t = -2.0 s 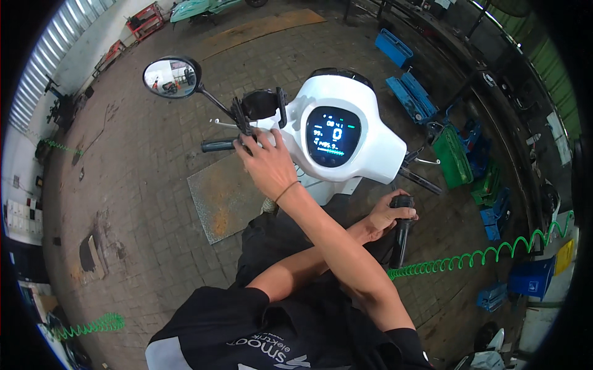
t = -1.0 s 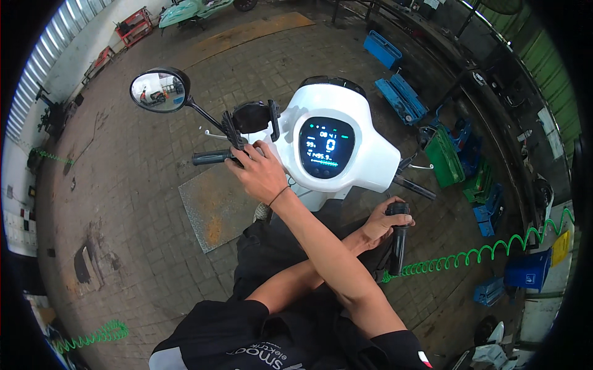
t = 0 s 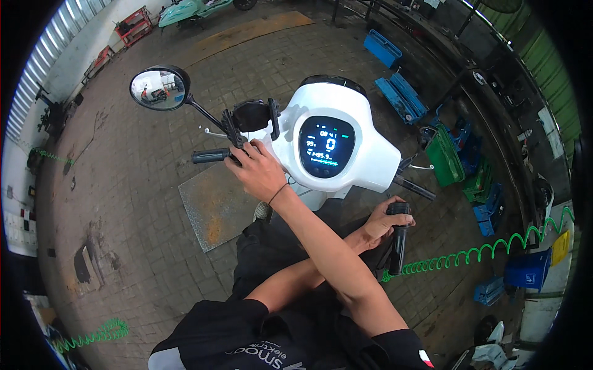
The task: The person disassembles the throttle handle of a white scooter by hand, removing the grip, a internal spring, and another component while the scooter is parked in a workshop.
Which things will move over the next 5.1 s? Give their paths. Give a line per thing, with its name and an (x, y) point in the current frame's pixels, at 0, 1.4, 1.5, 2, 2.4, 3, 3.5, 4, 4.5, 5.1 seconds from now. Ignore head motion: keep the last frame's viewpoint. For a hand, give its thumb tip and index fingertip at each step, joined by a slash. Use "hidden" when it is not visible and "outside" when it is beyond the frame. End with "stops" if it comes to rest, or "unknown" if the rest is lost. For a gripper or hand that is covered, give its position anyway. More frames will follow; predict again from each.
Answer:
black throttle grip with switch housing: (398, 236) (398, 235) (399, 236) (399, 236) (407, 231) (411, 237) (412, 236) (398, 237) (399, 233) (402, 233)
left hand: (410, 219)/(406, 209) (410, 217)/(406, 208) (410, 218)/(406, 209) (411, 218)/(408, 209) (417, 246)/(414, 232) (418, 248)/(415, 233) (421, 248)/(417, 234) (412, 221)/(410, 208) (412, 220)/(409, 208) (407, 209)/(411, 206)
right hand: (242, 171)/(232, 159) (241, 170)/(232, 159) (241, 169)/(233, 159) (244, 173)/(231, 159) (252, 194)/(239, 184) (258, 210)/(243, 203) (261, 201)/(246, 192) (413, 208)/(416, 197) (412, 214)/(414, 211) (415, 212)/(412, 212)

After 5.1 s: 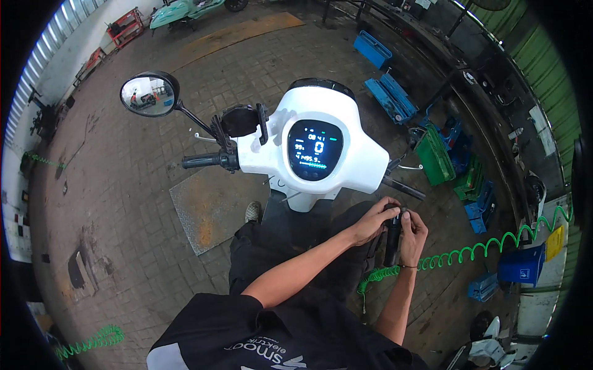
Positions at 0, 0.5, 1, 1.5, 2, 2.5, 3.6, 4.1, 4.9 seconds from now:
right hand: (405, 213)/(401, 212) (405, 215)/(401, 212) (406, 215)/(400, 212) (404, 218)/(400, 212) (399, 249)/(388, 243) (384, 249)/(397, 236) stops

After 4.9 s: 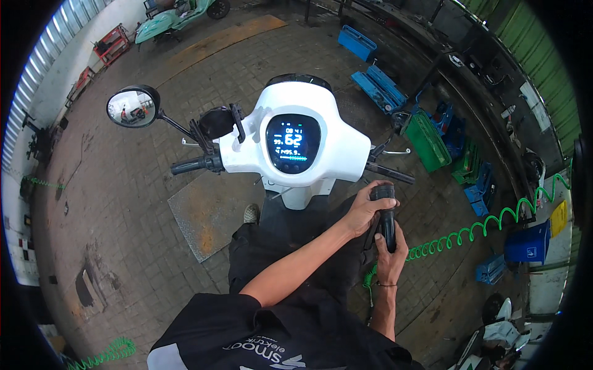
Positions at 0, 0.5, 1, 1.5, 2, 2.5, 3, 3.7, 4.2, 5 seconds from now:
black throttle grip with switch housing: (386, 218) (385, 219) (385, 222) (384, 218) (388, 217) (384, 211) (384, 216) (377, 232) (359, 230) (361, 238)
left hand: (394, 202)/(392, 185) (390, 201)/(391, 185) (385, 197)/(390, 186) (384, 195)/(388, 186) (387, 192)/(388, 183) (385, 194)/(385, 187) (376, 191)/(383, 187) (370, 206)/(379, 190) (351, 209)/(357, 228) (352, 211)/(369, 222)
right hand: (378, 234)/(390, 221) (387, 234)/(380, 229) (387, 233)/(380, 227) (381, 231)/(377, 226) (382, 232)/(394, 214) (377, 224)/(395, 190) (379, 228)/(388, 202) (377, 245)/(375, 215) (354, 248)/(360, 216) (361, 247)/(368, 234)

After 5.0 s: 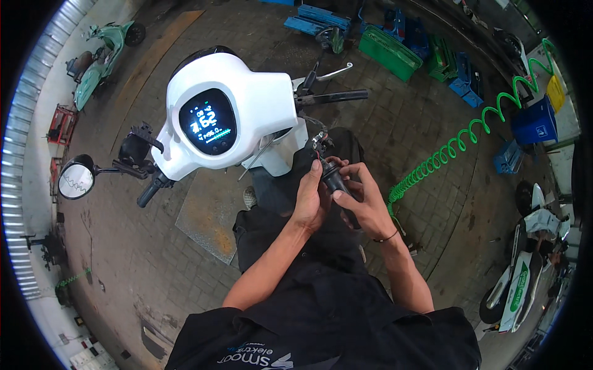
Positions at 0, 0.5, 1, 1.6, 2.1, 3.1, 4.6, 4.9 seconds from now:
black throttle grip with switch housing: (335, 183) (332, 183) (334, 186) (322, 165) (329, 186) (328, 175) stops
left hand: (312, 159)/(339, 161) (309, 160)/(338, 165) (310, 159)/(337, 165) (305, 154)/(328, 157) (299, 161)/(329, 162) (309, 159)/(331, 155) (309, 159)/(325, 151) (305, 158)/(324, 152)
right hand: (336, 195)/(342, 176) (333, 198)/(342, 179) (332, 199)/(337, 179) (331, 191)/(322, 174) (334, 186)/(336, 172) (328, 188)/(336, 170) stops

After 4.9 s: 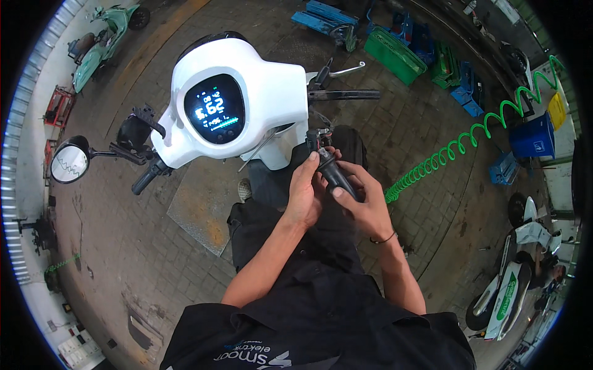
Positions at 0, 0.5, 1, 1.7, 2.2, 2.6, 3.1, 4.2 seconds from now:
black throttle grip with switch housing: (335, 174) (336, 175) (331, 179) (332, 177) (331, 176) (328, 180) (339, 183) (363, 155)
left hand: (312, 153)/(330, 149) (317, 153)/(333, 150) (306, 151)/(330, 149) (325, 149)/(338, 158) (321, 148)/(336, 157) (318, 147)/(337, 162) (314, 154)/(344, 146) (325, 134)/(325, 123)
right hand: (336, 191)/(341, 165) (335, 190)/(340, 158) (330, 194)/(325, 172) (326, 191)/(333, 170) (326, 191)/(334, 169) (326, 188)/(325, 192) (353, 180)/(331, 187) (372, 168)/(373, 152)

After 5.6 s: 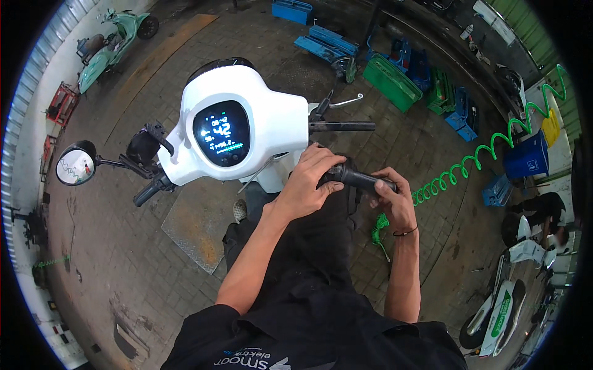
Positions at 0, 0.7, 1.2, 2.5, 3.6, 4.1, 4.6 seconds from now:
black throttle grip with switch housing: (358, 179) (352, 182) (351, 170) (349, 170) stops
right hand: (377, 179)/(372, 181) (355, 195)/(355, 180) (362, 176)/(360, 167) (359, 177)/(358, 164) (354, 170)/(351, 164) (354, 173)/(351, 165) (352, 181)/(354, 165)

